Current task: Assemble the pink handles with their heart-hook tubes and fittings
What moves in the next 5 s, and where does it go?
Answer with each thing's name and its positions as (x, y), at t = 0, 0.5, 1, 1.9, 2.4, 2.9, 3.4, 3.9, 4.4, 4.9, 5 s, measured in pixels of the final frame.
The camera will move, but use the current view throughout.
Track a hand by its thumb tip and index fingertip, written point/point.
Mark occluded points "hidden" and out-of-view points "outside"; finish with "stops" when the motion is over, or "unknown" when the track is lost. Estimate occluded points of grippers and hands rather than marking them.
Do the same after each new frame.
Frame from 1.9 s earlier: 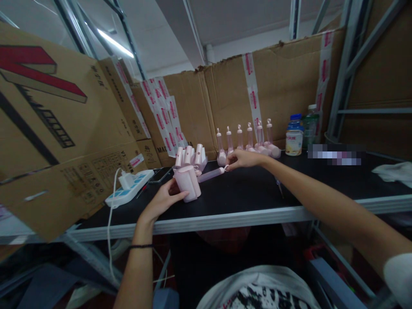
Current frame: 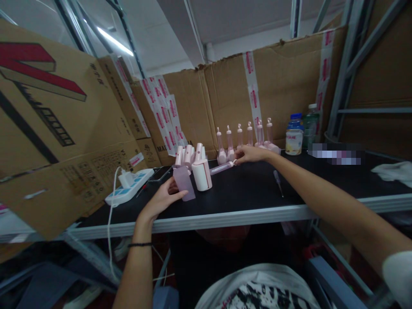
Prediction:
translucent purple roller cover: (184, 183) (187, 185) (173, 182) (159, 192) stops
white lint roll: (201, 176) (201, 176) (201, 175) (200, 176) (195, 184) (192, 184) (194, 183) (194, 181) (196, 180) (193, 180) (191, 180)
pink roller frame: (209, 174) (208, 173) (209, 174) (207, 174) (198, 172) hidden hidden hidden hidden hidden hidden
translucent pink handle tube: (220, 168) (220, 168) (220, 168) (219, 170) (216, 177) (215, 180) (214, 184) (215, 182) (216, 182) stops
pink heart-hook cap: (233, 163) (233, 162) (234, 163) (233, 166) (228, 172) (227, 174) (226, 176) (224, 179) (227, 182) (230, 184) (230, 184)
left hand: (188, 191)/(185, 178) (184, 184)/(178, 164) (168, 187)/(159, 174) (196, 179)/(187, 165) (203, 179)/(197, 176) (203, 182)/(196, 179) (204, 181)/(196, 179) (206, 180)/(197, 178) (206, 178)/(196, 177) (205, 177)/(194, 178) (201, 176)/(192, 178)
right hand: (235, 165)/(237, 165) (235, 165)/(237, 165) (235, 165)/(237, 165) (234, 168)/(236, 167) (229, 174)/(227, 171) (190, 179)/(185, 176) (187, 178)/(195, 182) (189, 177)/(198, 180) (192, 176)/(195, 179) (190, 170)/(199, 175) (189, 169)/(198, 175)

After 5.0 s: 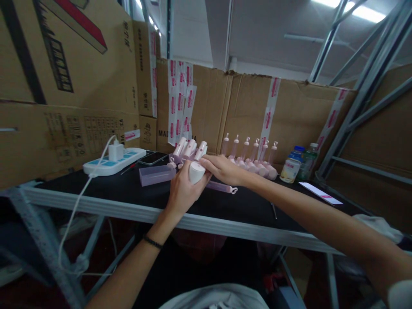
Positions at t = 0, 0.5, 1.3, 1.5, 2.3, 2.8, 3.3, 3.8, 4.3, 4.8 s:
white lint roll: (196, 173) (187, 172) (201, 179) (202, 179) (204, 179) (204, 177) (199, 178) (184, 179) (182, 177) (182, 166)
pink roller frame: hidden (204, 179) (227, 189) stops
translucent pink handle tube: (220, 186) (228, 185) (240, 183) stops
pink heart-hook cap: (233, 190) (240, 187) (249, 183) stops
round pink end cap: hidden hidden (202, 165) (204, 166) (213, 173) (215, 170) (218, 165) (202, 186) stops
left hand: (207, 173)/(197, 172) (198, 167)/(189, 164) (207, 176)/(202, 172) (209, 176)/(206, 170) (214, 183)/(212, 170) (214, 181)/(212, 170) (209, 177)/(204, 168) (191, 176)/(187, 168) (189, 174)/(183, 168) (182, 161)/(177, 158)
right hand: (200, 162)/(204, 171) (207, 180)/(213, 181) (210, 163)/(207, 164) (209, 167)/(205, 169) (220, 180)/(207, 166) (221, 178)/(207, 167) (219, 172)/(218, 162) (203, 192)/(203, 182) (200, 194)/(201, 182) (200, 182)/(199, 169)

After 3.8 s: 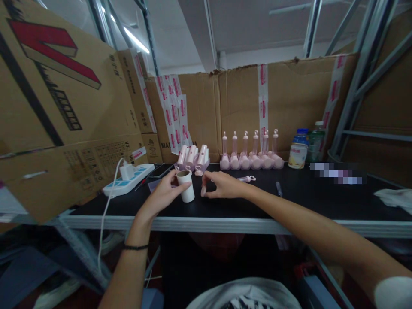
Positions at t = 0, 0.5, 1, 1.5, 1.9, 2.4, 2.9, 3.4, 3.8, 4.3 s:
white lint roll: (186, 186) (184, 185) (182, 175) (185, 175) (183, 175) (172, 173) (173, 173) (165, 172) (158, 171) (154, 169)
round pink end cap: hidden hidden (196, 182) (206, 197) (206, 197) (211, 204) (208, 200) (208, 202) (206, 185) (204, 189)
left hand: (192, 183)/(188, 176) (189, 182)/(185, 176) (180, 171)/(177, 169) (184, 171)/(181, 169) (181, 172)/(178, 170) (170, 170)/(166, 167) (171, 169)/(167, 168) (163, 169)/(160, 166) (155, 167)/(151, 165) (154, 167)/(146, 163)
right hand: (206, 196)/(205, 186) (204, 197)/(204, 186) (201, 187)/(199, 174) (201, 190)/(198, 174) (205, 199)/(196, 179) (209, 202)/(199, 183) (208, 196)/(199, 189) (206, 207)/(200, 189) (209, 190)/(199, 175) (205, 193)/(197, 180)

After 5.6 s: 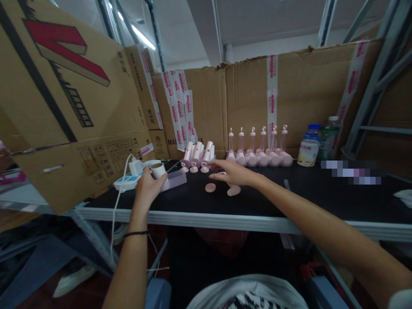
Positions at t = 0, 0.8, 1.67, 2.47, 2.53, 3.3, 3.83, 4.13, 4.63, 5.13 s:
pink roller frame: (233, 189) (228, 177) (218, 180) (214, 184) (211, 184) (213, 139) (206, 152) (179, 156) (177, 167) (176, 169)
translucent pink handle tube: hidden (240, 172) hidden hidden hidden (166, 165) (117, 166) (138, 176) (144, 180) (143, 180)
left hand: (167, 174)/(157, 170) (153, 157)/(132, 147) (225, 194)/(224, 173) (224, 192)/(225, 184) (222, 191)/(222, 188) (178, 166)/(178, 158) (138, 160)/(128, 159) (159, 175)/(149, 171) (162, 179)/(159, 175) (163, 181)/(158, 176)
right hand: (212, 178)/(207, 168) (241, 177)/(237, 175) (226, 185)/(214, 179) (226, 200)/(219, 173) (225, 199)/(218, 174) (223, 145)/(225, 141) (211, 149)/(214, 144) (182, 151)/(184, 142) (174, 163)/(172, 154) (176, 169)/(171, 159)

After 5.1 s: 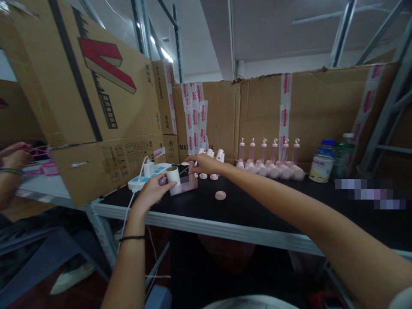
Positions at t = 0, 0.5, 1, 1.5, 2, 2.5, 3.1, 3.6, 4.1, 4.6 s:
pink roller frame: (191, 173) (197, 167) stops
translucent pink handle tube: (162, 181) (142, 174) (180, 173) (182, 183) (185, 182) (188, 180) (191, 170) (216, 171) (212, 169) (211, 169)
pink heart-hook cap: hidden (153, 195) (198, 181) (194, 192) (194, 196) (199, 195) (210, 175) (217, 176) (223, 177) (221, 181)
left hand: (178, 183)/(172, 178) (149, 159)/(152, 156) (169, 159)/(174, 162) (171, 170)/(178, 176) (179, 170)/(184, 175) (180, 169)/(187, 174) (181, 162)/(189, 163) (221, 181)/(219, 170) (224, 183)/(222, 180) (223, 187)/(222, 182)
right hand: (190, 173)/(185, 163) (192, 162)/(190, 151) (194, 187)/(199, 190) (187, 203)/(196, 194) (190, 204)/(198, 194) (197, 198)/(202, 196) (208, 175)/(209, 181) (222, 162)/(226, 179) (223, 164)/(227, 181) (222, 170)/(230, 183)

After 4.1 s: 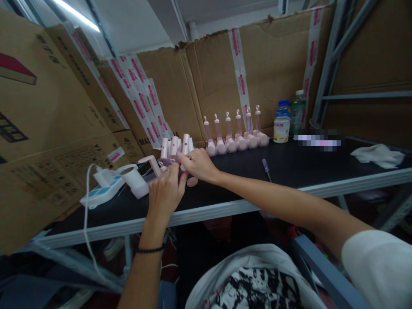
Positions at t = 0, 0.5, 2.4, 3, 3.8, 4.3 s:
translucent pink handle tube: (167, 163) (166, 163) hidden (161, 166) (161, 173) (160, 174)
pink heart-hook cap: (183, 167) (182, 172) (178, 163) (183, 155) (189, 174) (189, 175)
right hand: (178, 154)/(188, 171) (179, 160)/(191, 173) (171, 151)/(177, 167) (181, 154)/(183, 155) (189, 173)/(189, 173) (189, 173)/(188, 173)

